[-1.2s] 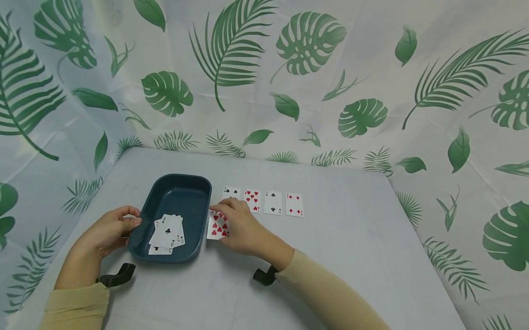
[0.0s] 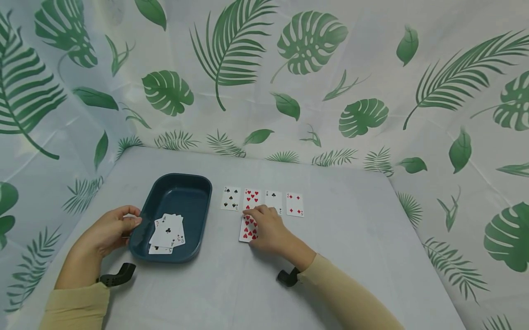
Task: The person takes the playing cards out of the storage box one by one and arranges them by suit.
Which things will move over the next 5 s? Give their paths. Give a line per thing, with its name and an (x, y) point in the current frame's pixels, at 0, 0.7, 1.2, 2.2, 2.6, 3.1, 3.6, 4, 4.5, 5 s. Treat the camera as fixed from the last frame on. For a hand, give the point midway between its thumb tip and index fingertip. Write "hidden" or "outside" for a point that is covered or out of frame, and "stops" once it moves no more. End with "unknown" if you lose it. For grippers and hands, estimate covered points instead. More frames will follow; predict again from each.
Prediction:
right hand: (256, 226) (256, 227) (256, 221) (234, 218) (218, 217) (192, 221) (174, 224) (165, 227) (164, 229) (172, 234)

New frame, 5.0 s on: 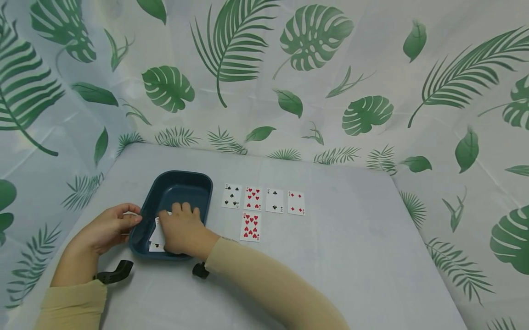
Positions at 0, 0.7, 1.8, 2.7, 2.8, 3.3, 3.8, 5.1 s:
ace of clubs card: (163, 227) (162, 227) (167, 223) (188, 219) (192, 219) (212, 218) (230, 220) (273, 223)
right hand: (173, 232) (173, 226) (175, 221) (196, 217) (200, 218) (220, 218) (239, 219) (282, 222)

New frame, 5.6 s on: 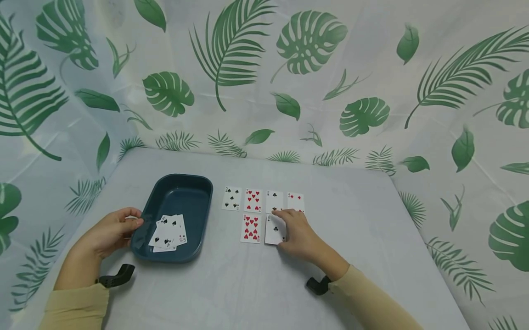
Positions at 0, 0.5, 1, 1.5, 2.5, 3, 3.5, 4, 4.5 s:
right hand: (284, 228) (283, 229) (282, 229) (271, 221) (218, 219) (194, 222) (172, 224) (164, 227) (169, 231)

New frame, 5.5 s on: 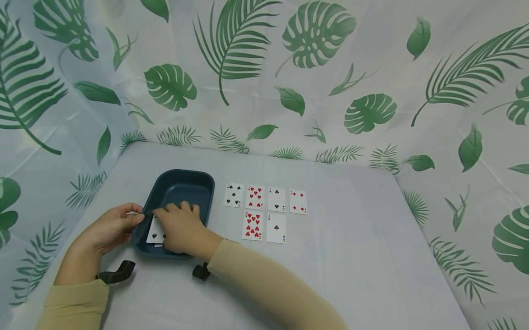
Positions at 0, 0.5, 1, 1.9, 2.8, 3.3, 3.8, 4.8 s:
four of spades card: (159, 228) (165, 227) (174, 225) (206, 219) (231, 219) stops
right hand: (169, 226) (174, 225) (183, 224) (214, 219) (240, 217) (238, 221) (239, 220) (219, 216)

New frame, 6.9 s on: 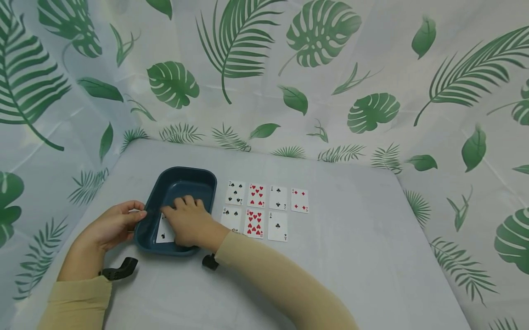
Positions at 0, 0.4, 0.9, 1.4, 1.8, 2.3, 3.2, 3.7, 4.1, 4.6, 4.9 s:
three of diamonds card: (166, 225) (167, 226) (164, 224) (167, 223) (173, 219) (185, 220) (212, 223) (235, 222) (248, 222) (264, 224) (274, 226)
right hand: (178, 222) (178, 222) (172, 222) (173, 222) (179, 217) (190, 216) (217, 222) (240, 222) (254, 223) (270, 224) (280, 226)

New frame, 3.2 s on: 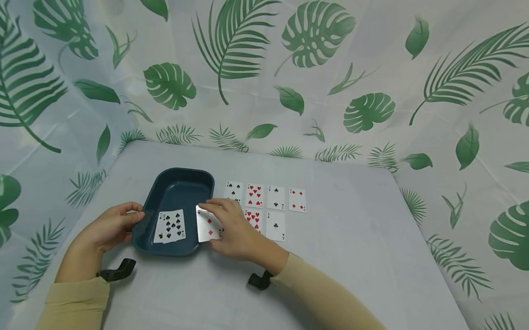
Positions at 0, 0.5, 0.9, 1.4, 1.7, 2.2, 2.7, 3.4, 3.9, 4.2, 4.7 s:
three of diamonds card: (209, 223) (233, 222) (246, 222) (261, 223) (271, 225) (287, 227) (300, 228) stops
right hand: (214, 222) (237, 222) (251, 223) (268, 224) (277, 225) (295, 227) (307, 226) (306, 226) (296, 223) (286, 222) (269, 219)

